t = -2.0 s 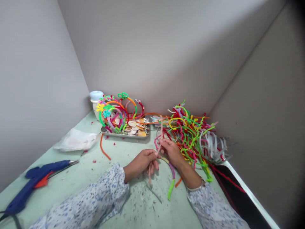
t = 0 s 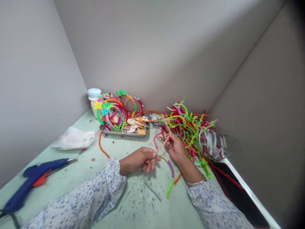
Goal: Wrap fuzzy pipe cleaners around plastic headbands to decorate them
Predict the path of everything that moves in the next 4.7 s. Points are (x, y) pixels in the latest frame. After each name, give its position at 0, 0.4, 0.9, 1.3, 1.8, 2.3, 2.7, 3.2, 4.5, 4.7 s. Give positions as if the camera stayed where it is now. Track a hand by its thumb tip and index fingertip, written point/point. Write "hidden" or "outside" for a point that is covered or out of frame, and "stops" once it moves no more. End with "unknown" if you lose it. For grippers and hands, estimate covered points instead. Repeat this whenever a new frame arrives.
pale pink pipe cleaner: (163, 146) (164, 145) (161, 144) (162, 143) (165, 142) (169, 139) (172, 137) (174, 136) (176, 127) (177, 127)
left hand: (158, 154)/(160, 161) (161, 156)/(163, 162) (160, 154)/(162, 162) (160, 156)/(162, 159) (160, 157)/(162, 162) (156, 149)/(162, 157) (157, 153)/(161, 160) (156, 150)/(160, 155) (156, 147)/(158, 151) (152, 142)/(158, 149)
right hand: (169, 133)/(169, 135) (166, 134)/(164, 136) (164, 136)/(160, 137) (167, 135)/(166, 136) (169, 134)/(170, 135) (175, 131)/(176, 131) (177, 130)/(178, 131) (181, 129)/(182, 131) (158, 143)/(157, 143) (160, 142)/(158, 143)

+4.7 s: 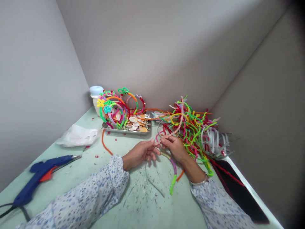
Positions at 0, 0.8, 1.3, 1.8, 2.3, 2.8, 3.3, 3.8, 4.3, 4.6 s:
pale pink pipe cleaner: (180, 126) (180, 125) (183, 123) (183, 122) (182, 126) (182, 127) (181, 127) (181, 125) (184, 131) (188, 130)
left hand: (154, 140)/(160, 147) (156, 147)/(156, 149) (155, 145)/(156, 148) (155, 145)/(157, 149) (155, 144)/(156, 147) (153, 140)/(157, 146) (155, 146)/(156, 148) (157, 144)/(156, 148) (157, 148)/(155, 150) (157, 148)/(155, 151)
right hand: (162, 140)/(161, 142) (161, 141)/(160, 141) (160, 141)/(159, 141) (161, 141)/(159, 140) (161, 140)/(159, 140) (161, 140)/(159, 141) (166, 137)/(163, 137) (171, 133)/(169, 133) (190, 125)/(187, 126) (200, 118)/(198, 121)

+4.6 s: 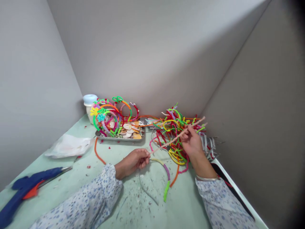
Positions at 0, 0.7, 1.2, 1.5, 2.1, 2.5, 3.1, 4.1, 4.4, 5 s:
pale pink pipe cleaner: (178, 136) (175, 131) (164, 143) (167, 172) (151, 179) (151, 178) (150, 178) (154, 173) (156, 173) (156, 176)
left hand: (150, 155)/(148, 158) (151, 152)/(148, 156) (149, 150)/(150, 157) (148, 146)/(153, 149) (148, 146)/(148, 150) (147, 146)/(147, 152) (147, 146)/(145, 148) (143, 141)/(143, 145) (145, 144)/(145, 146) (144, 141)/(144, 145)
right hand: (189, 125)/(187, 127) (192, 114)/(193, 116) (186, 119)/(186, 121) (157, 134)/(156, 139) (148, 144)/(146, 147) (148, 145)/(147, 148) (149, 148)/(147, 150) (147, 148)/(146, 149) (146, 147)/(144, 149) (152, 147)/(149, 147)

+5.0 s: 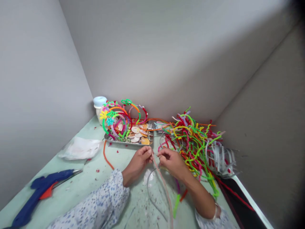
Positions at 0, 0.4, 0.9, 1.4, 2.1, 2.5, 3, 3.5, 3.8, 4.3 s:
pale pink pipe cleaner: (167, 192) (158, 195) (158, 195) (160, 195) (160, 196) (158, 197) stops
yellow-handled scissors: (180, 160) (179, 159) (183, 158) (184, 161) (163, 161) stops
right hand: (162, 156)/(158, 156) (188, 159)/(182, 158) (189, 161)/(183, 149) (182, 164)/(176, 155) (168, 167)/(160, 153) (166, 165)/(159, 152) (165, 165)/(159, 152) (165, 164)/(159, 152) (164, 163)/(159, 152) (167, 163)/(159, 153)

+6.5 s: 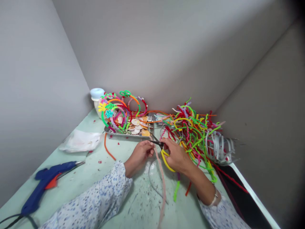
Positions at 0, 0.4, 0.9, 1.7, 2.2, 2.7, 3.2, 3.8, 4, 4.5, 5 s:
pale pink pipe cleaner: (164, 184) (165, 186) (164, 184) (165, 184) (165, 185) (164, 183) (166, 186) (154, 193) (151, 193) (149, 178) (161, 163)
yellow-handled scissors: (163, 148) (162, 150) (162, 149) (161, 150) (164, 149) (176, 145) (175, 146) hidden hidden hidden (175, 150)
left hand: (155, 146)/(155, 146) (156, 148)/(156, 147) (156, 147)/(155, 146) (156, 145)/(155, 145) (155, 143)/(154, 146) (153, 142)/(153, 142) (156, 144)/(157, 147) (162, 152)/(162, 156) (163, 153)/(162, 158) (166, 161)/(166, 159) (167, 161)/(165, 164)
right hand: (166, 154)/(159, 142) (166, 155)/(159, 145) (166, 154)/(160, 145) (163, 153)/(159, 145) (162, 152)/(161, 143) (178, 148)/(176, 140) (174, 146)/(174, 139) (162, 145)/(161, 150) (162, 145)/(162, 148) (173, 138)/(172, 141) (190, 131)/(190, 133)

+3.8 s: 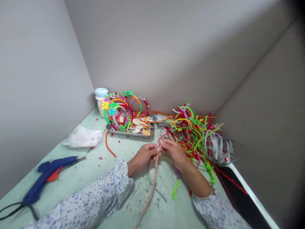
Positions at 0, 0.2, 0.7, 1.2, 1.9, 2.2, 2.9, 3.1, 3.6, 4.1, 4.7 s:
pale pink pipe cleaner: (153, 188) (150, 189) (149, 174) (161, 160) (184, 151) (190, 153) (193, 153) (195, 147) (159, 120) (184, 126) (187, 126)
left hand: (162, 149)/(162, 153) (163, 150)/(162, 156) (165, 157)/(166, 156) (166, 157)/(165, 161) (168, 158)/(169, 164) (167, 156)/(171, 169) (174, 178)/(170, 182) (172, 168)/(168, 171) (163, 151)/(163, 154) (159, 160)/(157, 157) (163, 154)/(160, 155)
right hand: (162, 142)/(162, 147) (163, 143)/(162, 146) (173, 136)/(172, 139) (189, 130)/(189, 132) (210, 127)/(212, 127) (217, 126)/(219, 128) (219, 127)/(223, 128) (226, 125)/(228, 127) (161, 146)/(159, 147) (165, 141)/(163, 143) (167, 143)/(166, 144)

